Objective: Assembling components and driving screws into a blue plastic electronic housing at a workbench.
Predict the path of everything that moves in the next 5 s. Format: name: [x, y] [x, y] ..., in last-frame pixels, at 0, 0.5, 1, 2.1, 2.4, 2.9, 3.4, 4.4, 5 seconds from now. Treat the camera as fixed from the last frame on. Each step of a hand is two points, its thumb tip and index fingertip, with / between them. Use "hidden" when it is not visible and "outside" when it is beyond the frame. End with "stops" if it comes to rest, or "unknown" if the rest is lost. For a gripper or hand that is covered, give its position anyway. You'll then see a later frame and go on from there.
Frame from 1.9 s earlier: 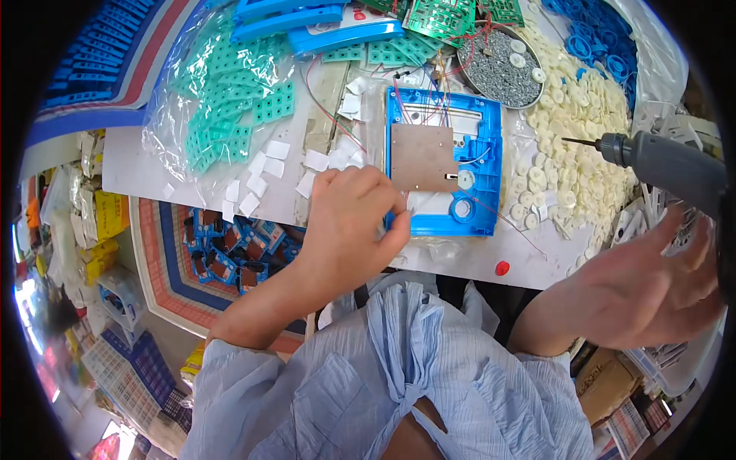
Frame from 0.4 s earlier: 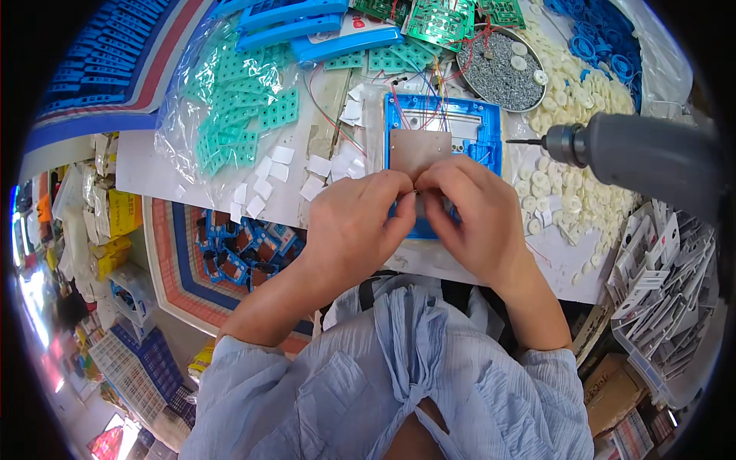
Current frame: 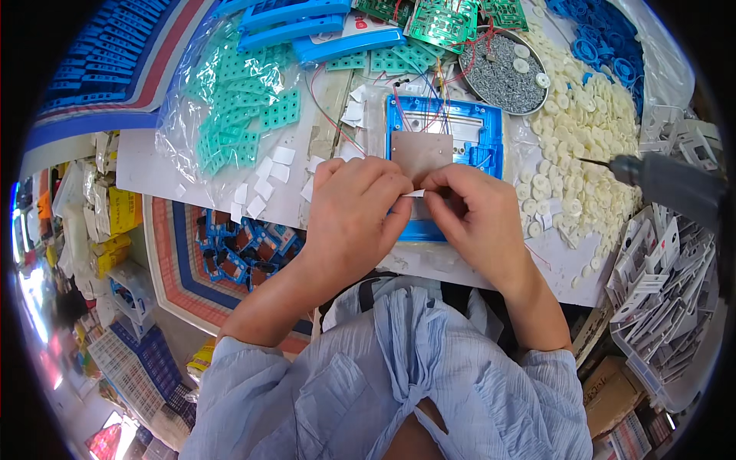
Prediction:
small square copper plate: [415, 193] [424, 193] [427, 200] [432, 201] [434, 198] [436, 195] [429, 193] [419, 215] [425, 206]
left hand: [401, 201]/[403, 191] [410, 207]/[414, 192] [410, 211]/[410, 206] [413, 207]/[416, 204] [401, 204]/[412, 203] [407, 207]/[409, 206] [411, 209]/[412, 204] [421, 207]/[422, 196] [411, 206]/[409, 198]
right hand: [433, 200]/[433, 188] [440, 194]/[441, 188] [441, 206]/[442, 200] [442, 205]/[442, 200] [444, 203]/[446, 200] [446, 198]/[445, 195] [436, 211]/[441, 195] [444, 225]/[439, 214] [438, 247]/[430, 215]

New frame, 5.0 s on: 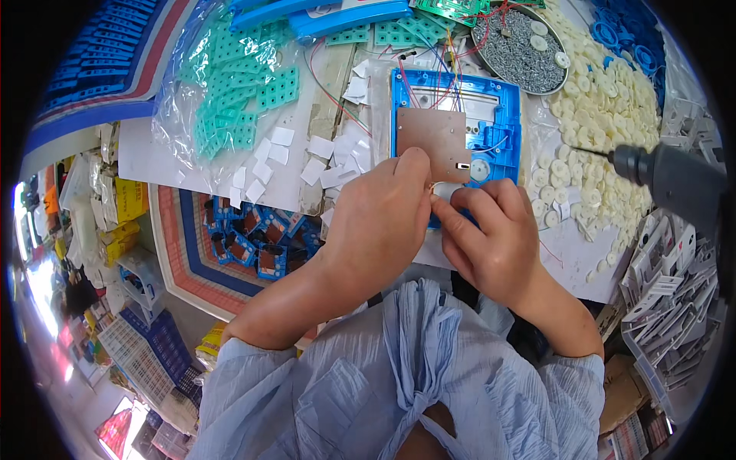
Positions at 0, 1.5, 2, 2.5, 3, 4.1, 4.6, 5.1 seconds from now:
small square copper plate: [435, 190] [412, 194] [417, 189] [417, 190] [417, 191] hidden hidden hidden
left hand: [420, 189]/[417, 181] [375, 193]/[366, 194] [400, 157]/[398, 168] [431, 189]/[426, 188] [386, 213]/[406, 190] [471, 229]/[478, 224] [460, 234]/[473, 222] [453, 232]/[479, 225]
right hand: [448, 234]/[440, 200] [433, 253]/[428, 186] [440, 257]/[416, 192] [460, 234]/[457, 193] [501, 227]/[499, 206] [502, 235]/[507, 230] [500, 235]/[501, 225] [497, 236]/[497, 227]

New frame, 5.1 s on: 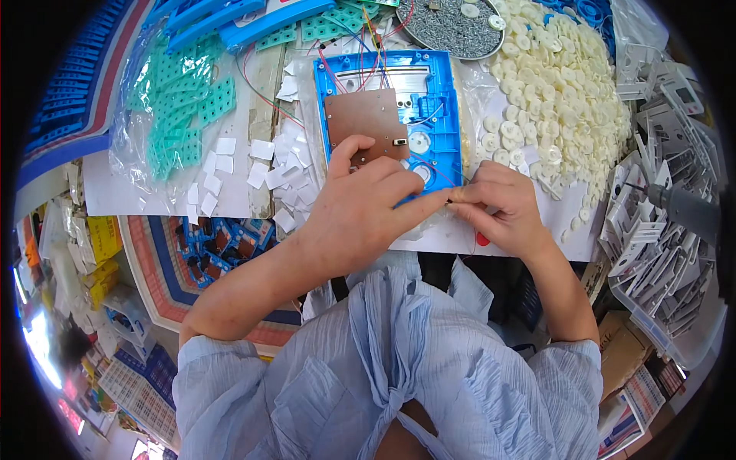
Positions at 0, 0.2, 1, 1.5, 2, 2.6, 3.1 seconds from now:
bundle of thin coloured wires: [371, 64] [371, 64] [368, 70] [363, 75] [370, 60] [373, 113] [387, 71]
left hand: [407, 212]/[432, 200] [405, 217]/[436, 203] [368, 104]/[365, 88] [339, 94]/[333, 89] [356, 73]/[347, 66] [379, 69]/[368, 63] [386, 80]/[373, 72]
right hand: [455, 209]/[453, 199] [458, 205]/[453, 197] [390, 80]/[404, 67] [397, 65]/[405, 57] [394, 61]/[399, 55] [398, 152]/[381, 135] [422, 75]/[427, 72]

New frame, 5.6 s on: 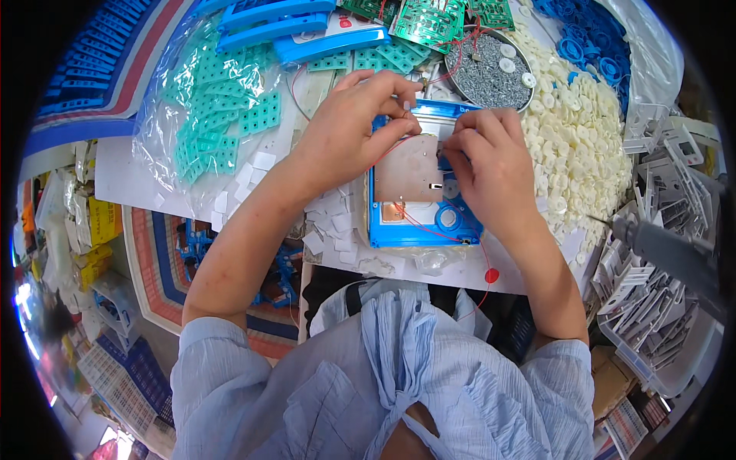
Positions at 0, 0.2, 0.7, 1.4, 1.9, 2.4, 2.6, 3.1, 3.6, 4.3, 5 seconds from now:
bundle of thin coloured wires: [412, 136] [420, 134] [441, 144] hidden hidden hidden hidden hidden hidden [444, 137] [441, 138]
left hand: [412, 126]/[409, 119] [414, 130]/[408, 122] [429, 135]/[425, 130] [430, 142]/[431, 136] [426, 149]/[432, 141] [417, 167]/[417, 158] [418, 174]/[422, 163] [435, 129]/[435, 122] [424, 124]/[415, 122] [429, 130]/[422, 125] [428, 130]/[424, 124]
right hand: [452, 149]/[455, 146] [453, 154]/[454, 146] [456, 181]/[454, 154] [489, 183]/[493, 148] [478, 180]/[481, 151] [487, 192]/[491, 162] [487, 189]/[489, 159] [468, 188]/[469, 160] [458, 173]/[456, 149] [447, 150]/[451, 145] [454, 144]/[454, 120]

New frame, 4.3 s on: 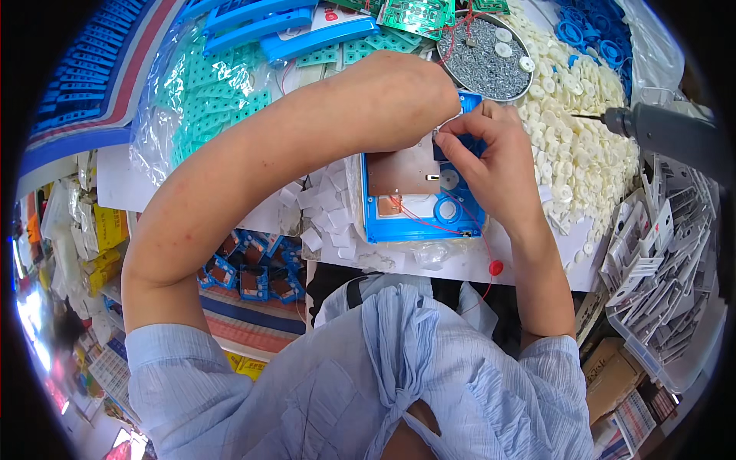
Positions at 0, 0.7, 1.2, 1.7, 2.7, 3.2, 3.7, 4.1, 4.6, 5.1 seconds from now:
black plastic mechanism: hidden hidden hidden hidden hidden hidden hidden outside outside [470, 118]
bundle of thin coloured wires: [440, 127] [438, 128] [418, 126] [398, 124] [430, 137] [429, 140] [423, 128] [429, 138] [409, 123] [390, 108]
left hand: [425, 120]/[417, 115] [423, 120]/[420, 114] [426, 117]/[433, 109] [368, 90]/[363, 84] [416, 140]/[417, 132] [415, 146]/[417, 136] [408, 131]/[409, 123] [405, 145]/[410, 136] [414, 144]/[417, 136] [378, 103]/[375, 94]
right hand: [444, 140]/[448, 135] [451, 133]/[450, 108] [448, 139]/[458, 109] [452, 168]/[439, 138] [454, 168]/[450, 133] [475, 168]/[475, 119] [497, 122]/[496, 88] outside outside [475, 60]/[462, 37]

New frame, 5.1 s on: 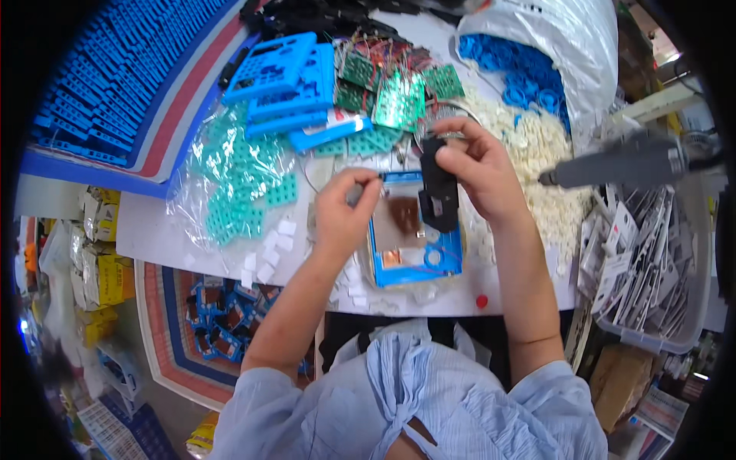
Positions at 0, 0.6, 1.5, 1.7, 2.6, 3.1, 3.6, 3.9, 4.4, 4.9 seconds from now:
black plastic mechanism: [438, 186] [413, 202] [415, 221] [413, 222] [415, 229] [415, 228] [409, 227] [406, 234] [403, 235] [398, 235]
bundle of thin coloured wires: [383, 187] [385, 194] [408, 206] [407, 210] hidden hidden hidden hidden hidden hidden
left hand: [375, 184]/[372, 178] [380, 190]/[378, 182] [393, 208]/[391, 202] [392, 211]/[388, 207] [390, 222]/[401, 210] [392, 219]/[400, 210] [390, 220]/[394, 210] [387, 226]/[383, 220] [382, 232]/[373, 230] [382, 227]/[372, 228]
right hand: [437, 147]/[428, 131] [431, 244]/[425, 199] [440, 243]/[423, 193] [440, 244]/[420, 195] [441, 248]/[420, 213] [438, 249]/[424, 216] [433, 250]/[419, 218] [434, 254]/[411, 223] [431, 255]/[406, 226] [423, 258]/[401, 230]

